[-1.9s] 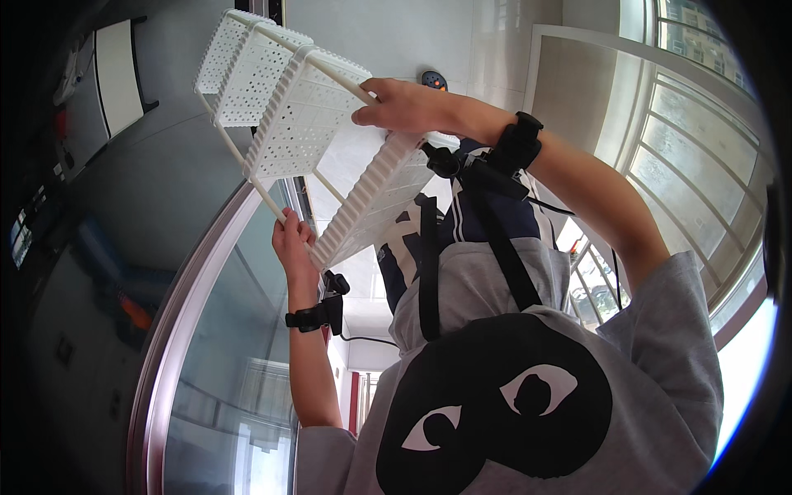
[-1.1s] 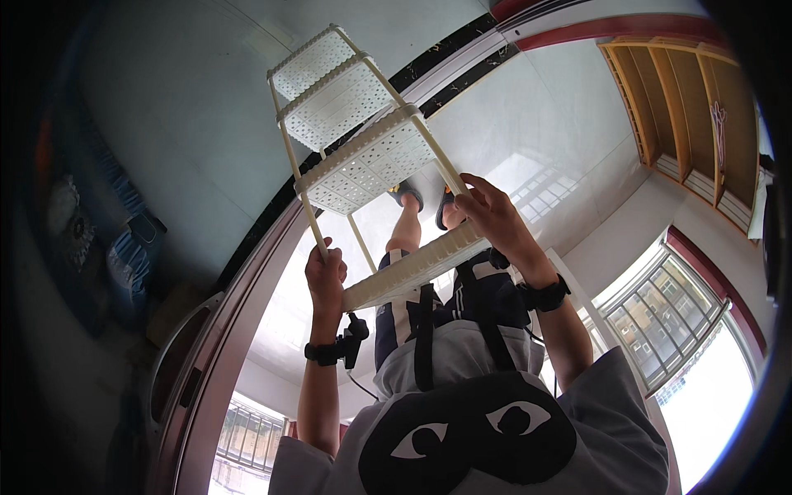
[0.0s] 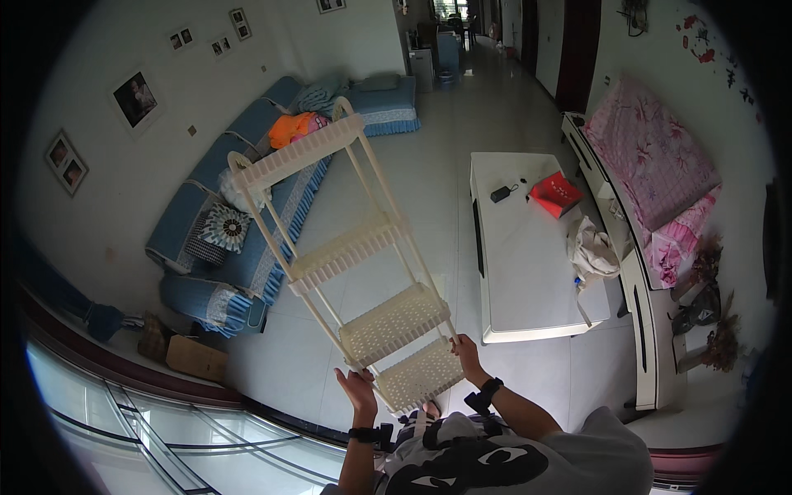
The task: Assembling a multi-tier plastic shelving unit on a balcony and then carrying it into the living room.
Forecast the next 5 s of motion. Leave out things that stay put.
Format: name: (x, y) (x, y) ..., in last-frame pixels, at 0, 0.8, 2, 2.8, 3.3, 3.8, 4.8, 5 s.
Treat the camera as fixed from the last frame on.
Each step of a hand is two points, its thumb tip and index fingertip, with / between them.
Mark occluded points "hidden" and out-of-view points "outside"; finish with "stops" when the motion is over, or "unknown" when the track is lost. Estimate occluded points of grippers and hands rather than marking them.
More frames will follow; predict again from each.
white four-tier plastic shelving unit: (353, 257) (362, 183) (424, 110) (459, 91) (466, 78) (491, 77) (512, 76) (507, 73)
left hand: (338, 366)/(359, 367) (326, 245)/(332, 245) (383, 117)/(381, 117) (434, 83)/(435, 83) (440, 76)/(439, 76) (472, 74)/(472, 74) (494, 71)/(493, 71) (489, 69)/(488, 70)
right hand: (454, 347)/(449, 344) (388, 226)/(386, 221) (463, 114)/(459, 116) (486, 106)/(484, 106) (500, 87)/(497, 88) (512, 86)/(511, 86) (534, 83)/(533, 84) (529, 80)/(529, 82)

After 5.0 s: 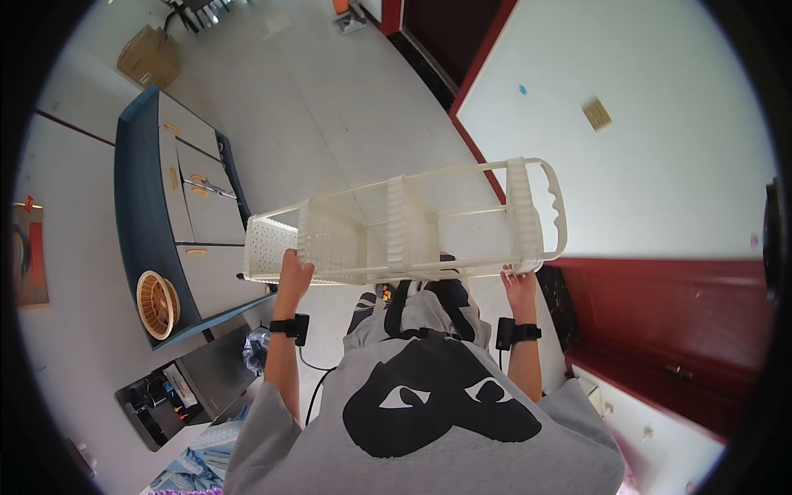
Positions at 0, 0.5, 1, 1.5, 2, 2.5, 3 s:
white four-tier plastic shelving unit: (403, 228) (305, 119) (270, 64) (290, 22) (241, 18) (246, 16) (236, 45)
left hand: (307, 264)/(297, 252) (259, 216)/(249, 216) (235, 134)/(228, 139) (236, 57)/(233, 55) (217, 86)/(207, 93) (211, 72)/(204, 75) (218, 108)/(204, 115)
right hand: (526, 262)/(518, 256) (394, 59)/(392, 66) (340, 14)/(338, 19) (374, 4)/(374, 6) outside outside (294, 2)/(293, 10)

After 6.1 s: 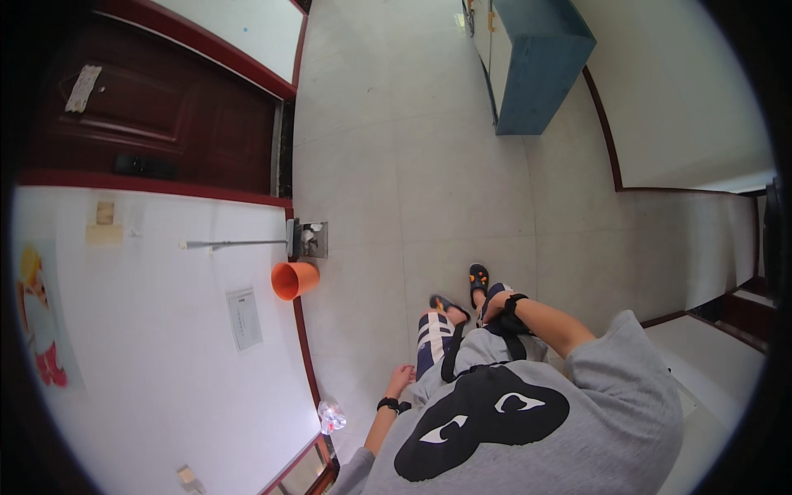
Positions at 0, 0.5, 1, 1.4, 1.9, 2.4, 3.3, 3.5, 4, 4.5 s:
left hand: (410, 367)/(414, 366) (587, 419)/(584, 420) (644, 353)/(639, 350) (687, 306)/(680, 302) (655, 198)/(648, 200) (569, 12)/(569, 19) outside outside outside outside
right hand: (486, 323)/(495, 314) (667, 356)/(663, 351) (713, 315)/(709, 318) (713, 255)/(709, 262) (705, 128)/(704, 133) (666, 98)/(667, 103) outside outside outside outside

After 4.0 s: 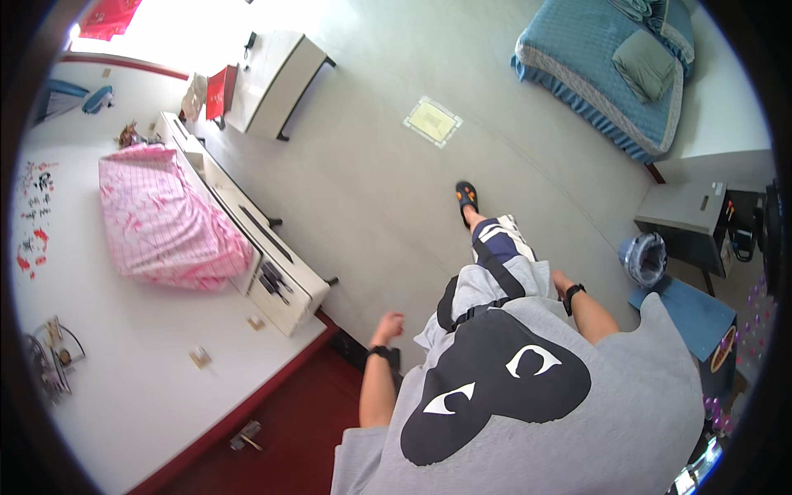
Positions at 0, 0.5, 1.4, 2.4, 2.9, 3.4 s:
left hand: (411, 325)/(415, 322) (373, 214)/(375, 218) (297, 58)/(302, 58) (228, 18)/(232, 18) (239, 11)/(243, 16) (207, 35)/(205, 38)
right hand: (544, 268)/(542, 273) (456, 72)/(456, 78) outside/(397, 3) outside outside outside

